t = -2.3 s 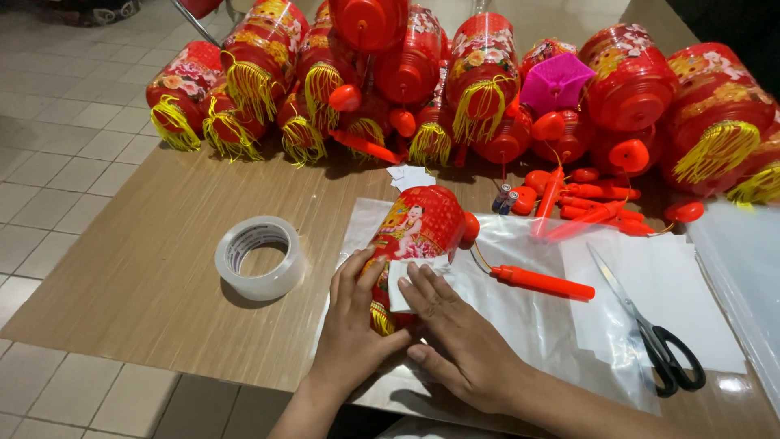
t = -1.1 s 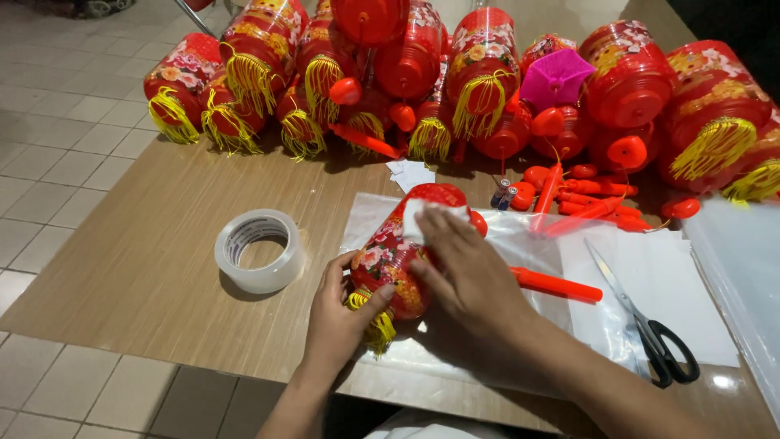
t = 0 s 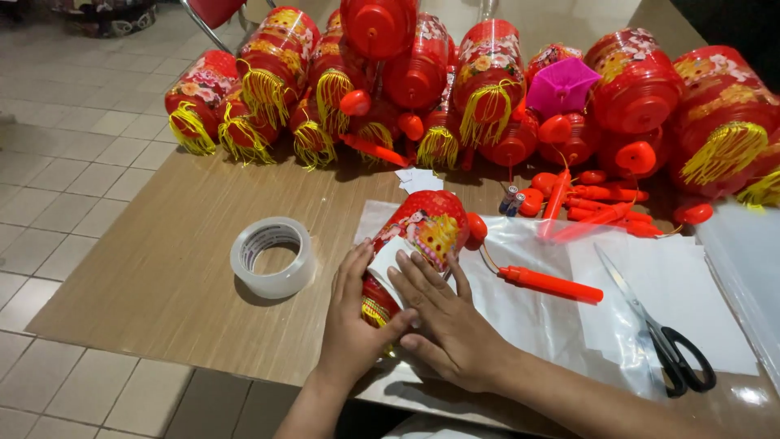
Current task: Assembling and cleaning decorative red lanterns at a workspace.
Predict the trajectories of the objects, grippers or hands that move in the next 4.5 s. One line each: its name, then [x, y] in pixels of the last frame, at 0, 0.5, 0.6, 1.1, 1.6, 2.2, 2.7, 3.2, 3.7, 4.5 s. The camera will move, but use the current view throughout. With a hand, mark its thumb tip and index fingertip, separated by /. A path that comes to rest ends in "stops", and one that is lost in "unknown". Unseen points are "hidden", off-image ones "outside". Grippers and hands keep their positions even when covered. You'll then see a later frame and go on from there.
red lantern with yellow tassel: [414, 250] [417, 259] [426, 253] [427, 255] [422, 254] [416, 257] [417, 266] [412, 254] [418, 255] [474, 229]
folded white tissue: [392, 265] [418, 237] [399, 269] [402, 269] [420, 254] [427, 252] [452, 199] [426, 249] [520, 262] [529, 220]
left hand: [404, 304]/[376, 249] [408, 301]/[376, 247] [403, 300]/[378, 250] [386, 284]/[378, 247] [381, 285]/[384, 249] [424, 316]/[377, 244] [423, 318]/[389, 252] [394, 285]/[365, 246] [442, 250]/[398, 170] [470, 285]/[457, 187]
right hand: [402, 334]/[389, 270] [430, 287]/[415, 233] [413, 329]/[396, 267] [412, 336]/[401, 271] [425, 314]/[418, 254] [441, 280]/[438, 223] [443, 236]/[426, 209] [440, 302]/[414, 264] [543, 255]/[531, 237] [545, 255]/[545, 241]

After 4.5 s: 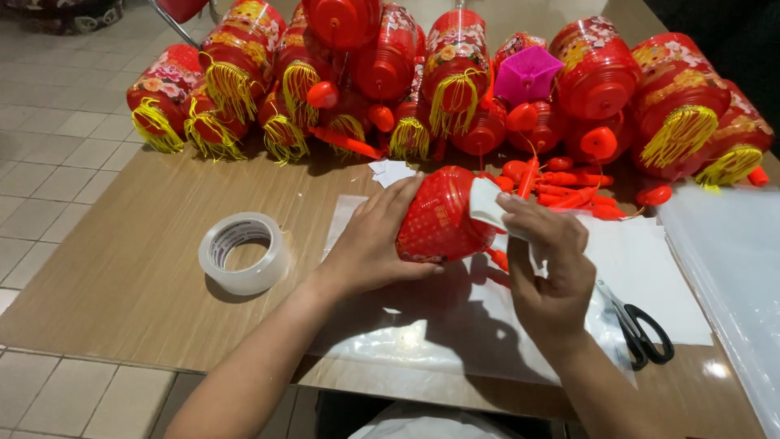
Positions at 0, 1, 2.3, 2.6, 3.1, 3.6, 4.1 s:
red lantern with yellow tassel: [441, 217] [449, 219] [441, 235] [448, 251] [440, 222] [450, 240] [442, 221]
folded white tissue: [490, 205] [505, 237] [500, 233] [516, 213] [489, 238] [517, 216] [502, 229]
left hand: [439, 272]/[423, 177] [443, 284]/[405, 185] [429, 290]/[413, 190] [426, 305]/[422, 202] [438, 290]/[402, 190] [437, 304]/[412, 192] [441, 283]/[403, 184]
right hand: [506, 238]/[504, 224] [500, 262]/[498, 235] [512, 270]/[498, 242] [533, 245]/[517, 226] [502, 268]/[488, 241] [531, 243]/[515, 226] [519, 246]/[504, 224]

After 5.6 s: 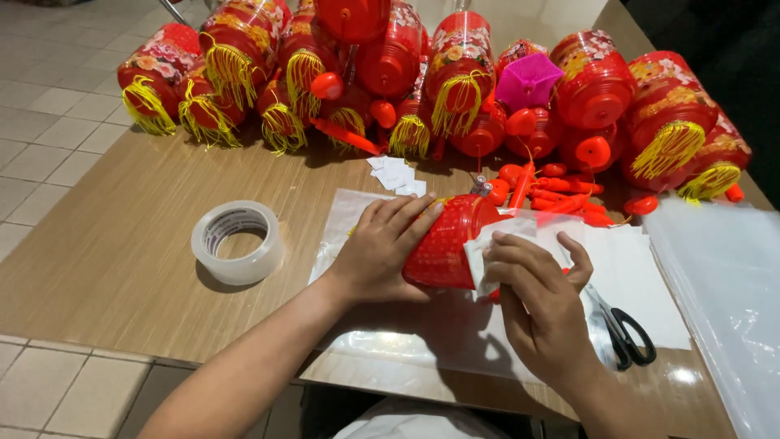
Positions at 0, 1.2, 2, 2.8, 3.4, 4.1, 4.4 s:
red lantern with yellow tassel: [445, 241] [463, 259] [456, 251] [453, 231] [453, 228] [453, 238] [450, 239]
folded white tissue: [490, 254] [498, 212] [480, 263] [523, 222] [498, 186] [514, 213] [513, 215]
left hand: [439, 291]/[440, 208] [437, 310]/[453, 216] [437, 306]/[449, 217] [437, 293]/[429, 190] [434, 290]/[424, 190] [436, 300]/[431, 198] [436, 300]/[431, 199]
right hand: [502, 276]/[484, 282] [526, 224]/[501, 210] [499, 306]/[465, 288] [544, 230]/[520, 218] [526, 224]/[500, 208] [536, 238]/[510, 232] [533, 233]/[509, 236]

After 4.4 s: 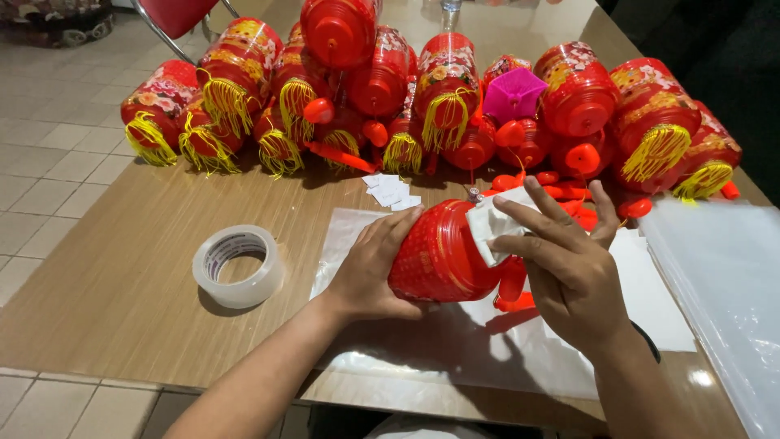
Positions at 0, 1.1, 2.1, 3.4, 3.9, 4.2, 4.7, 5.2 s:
red lantern with yellow tassel: [441, 251] [441, 244] [434, 242] [440, 243] [444, 251] [445, 252] [415, 237] [425, 243]
folded white tissue: [497, 226] [507, 223] [508, 252] [507, 219] [481, 222] [486, 219] [526, 254] [487, 309]
left hand: [431, 313]/[420, 214] [430, 305]/[412, 208] [427, 302]/[411, 206] [430, 302]/[413, 207] [432, 311]/[420, 212] [430, 311]/[419, 213] [397, 229]/[406, 195] [397, 217]/[366, 191]
right hand: [518, 242]/[496, 246] [534, 251]/[507, 237] [535, 272]/[507, 262] [528, 254]/[502, 237] [509, 249]/[485, 235] [516, 248]/[487, 230] [551, 249]/[536, 227] [487, 262]/[472, 233]

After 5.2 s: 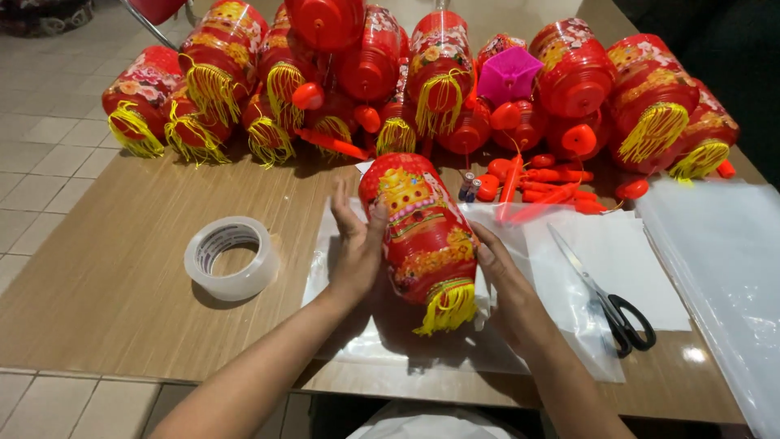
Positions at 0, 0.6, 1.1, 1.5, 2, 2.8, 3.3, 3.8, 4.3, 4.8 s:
red lantern with yellow tassel: [418, 232] [424, 235] [414, 226] [433, 237] [433, 234] [410, 200] [430, 217] [416, 229] [434, 225] [406, 189]
folded white tissue: [483, 296] [523, 233] [438, 232] [483, 198] [469, 193] [428, 229] [482, 167] [462, 205] [480, 179] [425, 208]
left hand: [389, 206]/[357, 179] [425, 291]/[411, 201] [414, 267]/[404, 196] [428, 287]/[414, 195] [431, 284]/[408, 190] [403, 236]/[366, 175] [431, 270]/[389, 187] [433, 272]/[412, 195] [437, 277]/[398, 187] [417, 245]/[358, 172]
right hand: [481, 249]/[466, 220] [548, 217]/[518, 204] [468, 267]/[445, 257] [518, 232]/[490, 214] [509, 224]/[480, 206] [452, 270]/[431, 248] [510, 214]/[501, 186] [484, 232]/[453, 222] [516, 214]/[496, 192] [447, 254]/[424, 227]

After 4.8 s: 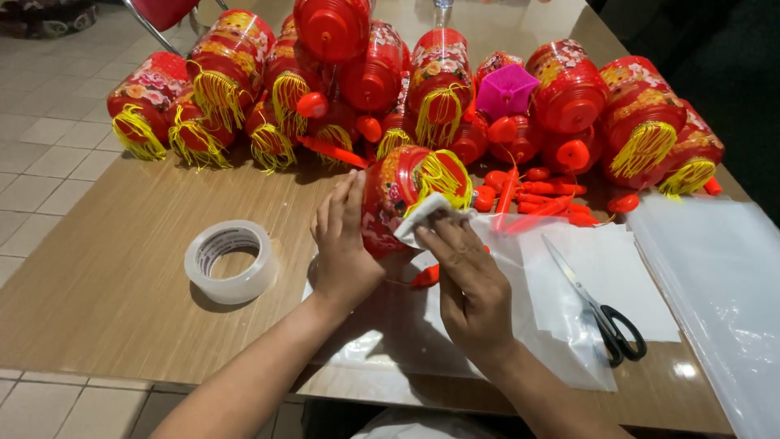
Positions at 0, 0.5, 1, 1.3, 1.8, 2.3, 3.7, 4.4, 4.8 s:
red lantern with yellow tassel: [406, 199] [409, 228] [421, 233] [419, 220] [417, 213] [429, 219] [430, 234] stops
folded white tissue: [425, 217] [436, 170] [448, 175] [423, 238] [507, 210] [381, 262] [441, 194] [459, 203] [461, 199]
left hand: [415, 254]/[360, 181] [430, 271]/[397, 197] [434, 281]/[407, 201] [426, 277]/[390, 190] [423, 273]/[376, 177] [413, 263]/[386, 189] [429, 288]/[398, 193] stops
right hand: [445, 262]/[424, 235] [463, 195]/[439, 183] [489, 200]/[458, 180] [448, 275]/[415, 260] [538, 242]/[516, 216] [436, 287]/[400, 273] [495, 207]/[466, 203] [490, 233]/[459, 215] [495, 223]/[463, 211]

